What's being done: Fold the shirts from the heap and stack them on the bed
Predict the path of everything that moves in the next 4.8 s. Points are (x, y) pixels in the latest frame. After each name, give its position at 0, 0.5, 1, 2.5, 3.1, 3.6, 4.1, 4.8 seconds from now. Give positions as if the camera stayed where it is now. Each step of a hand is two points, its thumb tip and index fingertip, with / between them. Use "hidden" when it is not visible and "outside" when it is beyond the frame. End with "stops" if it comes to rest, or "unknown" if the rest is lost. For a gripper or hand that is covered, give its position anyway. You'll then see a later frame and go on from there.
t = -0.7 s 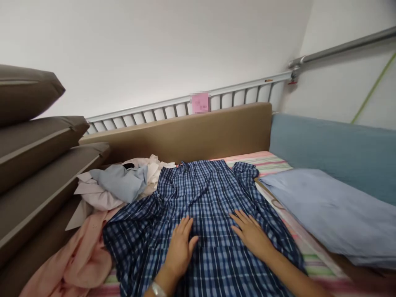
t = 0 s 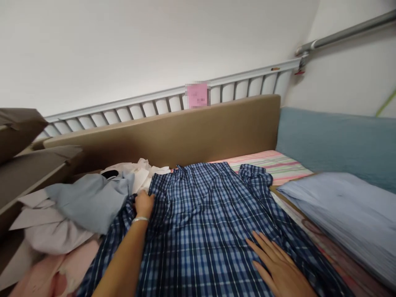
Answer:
blue plaid shirt: (201, 231) (207, 228) (198, 238) (198, 238) (198, 238) (198, 238) (198, 238) (193, 240)
left hand: (153, 194)/(148, 193) (158, 196)/(157, 191) (160, 203)/(160, 197) (156, 229)/(154, 216) outside outside outside outside
right hand: (254, 264)/(245, 240) (256, 262)/(246, 240) (227, 196)/(227, 188) (237, 220)/(235, 206) outside outside outside (328, 269)/(318, 271)

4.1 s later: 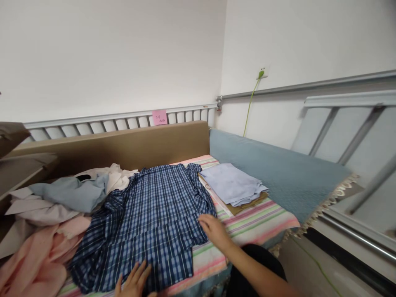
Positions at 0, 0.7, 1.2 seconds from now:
blue plaid shirt: (158, 221) (156, 221) (154, 207)
left hand: (147, 287)/(152, 266) (175, 257)/(180, 240) (193, 180)/(193, 175)
right hand: (203, 222)/(197, 220) (209, 201)/(208, 204) (203, 202)/(200, 204)

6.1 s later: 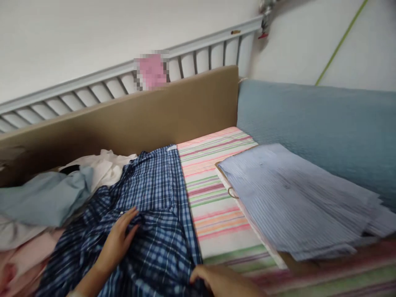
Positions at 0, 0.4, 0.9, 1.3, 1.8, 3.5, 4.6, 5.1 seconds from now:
blue plaid shirt: hidden (137, 253) (131, 260) (122, 274) (133, 270) (136, 261) (152, 222) (151, 222)
left hand: (138, 225)/(140, 212) outside outside outside (68, 294)/(76, 271) (24, 251)/(37, 247) (146, 146)/(148, 148) unknown

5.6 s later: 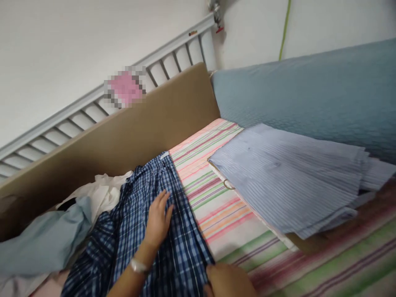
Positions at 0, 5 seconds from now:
blue plaid shirt: (155, 235) (140, 263)
left hand: (170, 205)/(169, 193) outside
right hand: (211, 281)/(209, 280) (138, 256)/(133, 255)

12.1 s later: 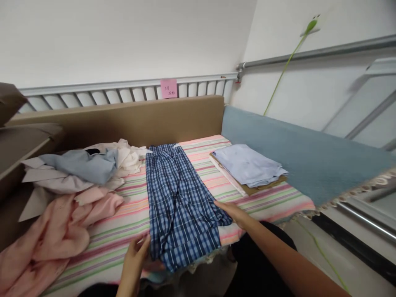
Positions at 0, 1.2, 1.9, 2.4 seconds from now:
left hand: (150, 234)/(145, 234) (164, 238)/(161, 240) stops
right hand: (212, 202)/(211, 207) (215, 223)/(205, 211) (205, 211)/(204, 212) (199, 205)/(196, 206)

